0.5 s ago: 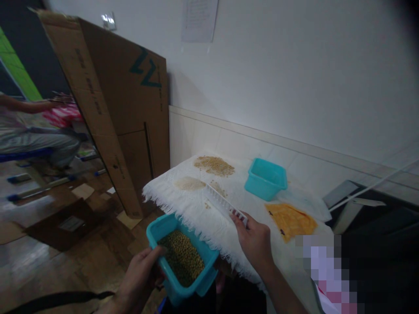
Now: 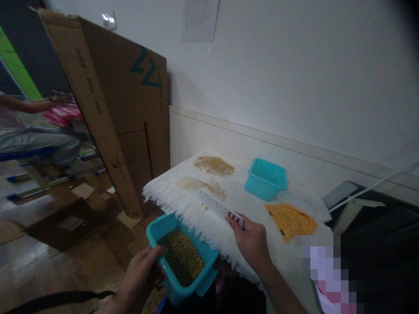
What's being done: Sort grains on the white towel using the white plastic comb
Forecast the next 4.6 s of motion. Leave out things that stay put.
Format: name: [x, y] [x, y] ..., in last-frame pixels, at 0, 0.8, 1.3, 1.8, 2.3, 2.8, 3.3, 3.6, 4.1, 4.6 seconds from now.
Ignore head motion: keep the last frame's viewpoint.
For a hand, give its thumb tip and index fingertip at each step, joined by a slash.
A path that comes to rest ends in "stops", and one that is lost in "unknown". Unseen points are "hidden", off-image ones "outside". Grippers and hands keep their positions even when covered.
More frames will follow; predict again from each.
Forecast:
white plastic comb: [220, 208] [223, 204] [222, 202] [214, 213] [240, 198] [234, 201] [232, 202] [226, 205] [229, 214] [228, 214]
small cluster of yellow soybeans: [213, 188] [217, 190] [216, 190] [215, 190] [215, 190] [213, 191] [214, 195] [211, 200] [208, 200] [207, 200]
right hand: [230, 215]/[226, 214] [231, 212]/[228, 211] [231, 208]/[227, 209] [224, 220]/[219, 218] [248, 205]/[247, 205] [241, 208]/[239, 209] [242, 209]/[239, 208] [235, 212]/[232, 211] [240, 223]/[236, 220] [240, 224]/[236, 220]

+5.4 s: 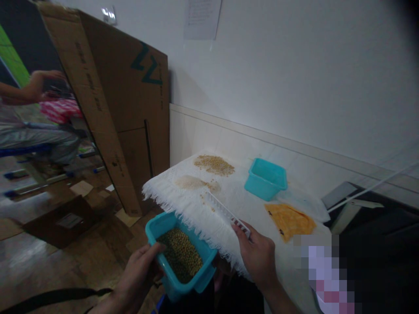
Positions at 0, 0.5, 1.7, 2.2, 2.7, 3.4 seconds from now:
white plastic comb: [227, 215] [220, 201] [207, 203] [207, 207] [213, 211] [214, 206]
small cluster of yellow soybeans: [206, 201] [205, 204] [200, 207] [198, 211] [200, 215] [208, 187]
right hand: [236, 224]/[232, 220] [228, 210]/[226, 209] [217, 210]/[212, 208] [218, 213]/[213, 212] [223, 217]/[219, 214] [224, 215]/[220, 217]

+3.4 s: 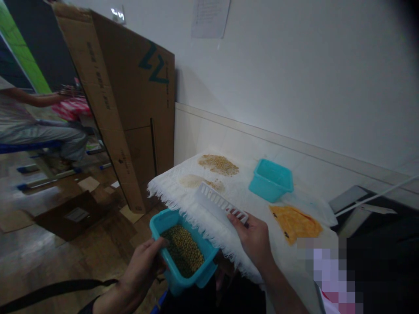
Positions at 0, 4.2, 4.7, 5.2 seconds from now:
white plastic comb: [219, 205] [237, 201] [238, 206] [262, 226]
small cluster of yellow soybeans: [213, 186] [222, 199] [222, 204] [220, 203]
right hand: [229, 215]/[225, 216] [248, 206]/[244, 206] [251, 212]/[246, 211] [270, 237]/[265, 238]

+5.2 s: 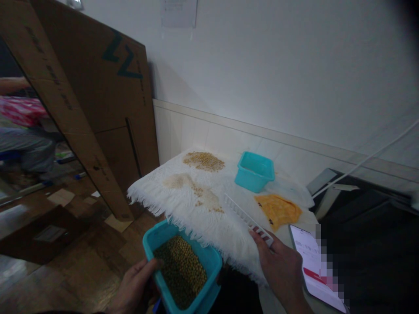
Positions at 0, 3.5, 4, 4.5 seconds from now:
white plastic comb: [246, 220] [225, 232] [218, 243] [215, 209]
teal tub of green and yellow beans: [181, 268] hidden [180, 265] [176, 261]
small cluster of yellow soybeans: [204, 202] [200, 212] [197, 228] [195, 196]
right hand: [254, 230]/[250, 231] [238, 241]/[231, 239] [231, 251]/[222, 246] [224, 220]/[223, 217]

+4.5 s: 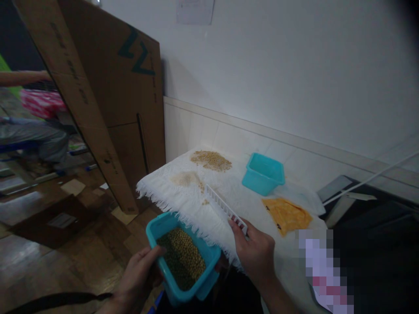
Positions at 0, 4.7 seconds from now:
white plastic comb: [224, 208] [226, 195]
teal tub of green and yellow beans: [183, 257] [171, 253]
left hand: [169, 247]/[161, 263] [156, 247]/[149, 258]
right hand: [234, 221]/[231, 217] [233, 199]/[234, 207]

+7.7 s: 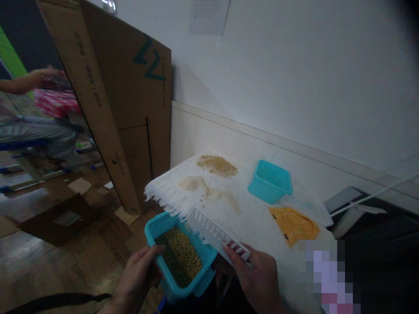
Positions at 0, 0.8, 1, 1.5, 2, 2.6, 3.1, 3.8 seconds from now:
white plastic comb: [216, 235] [243, 196] [229, 192] [223, 195] [220, 197] [225, 205] [226, 210] [224, 211]
small cluster of yellow soybeans: [206, 194] [206, 194] [206, 194] [201, 197] [198, 200] [196, 202] stops
right hand: [228, 244]/[224, 256] [251, 198]/[251, 200] [237, 194]/[237, 199] [231, 197]/[231, 202] [227, 199]/[229, 207] [235, 207]/[234, 213] [235, 215]/[234, 223] [233, 215]/[232, 221]

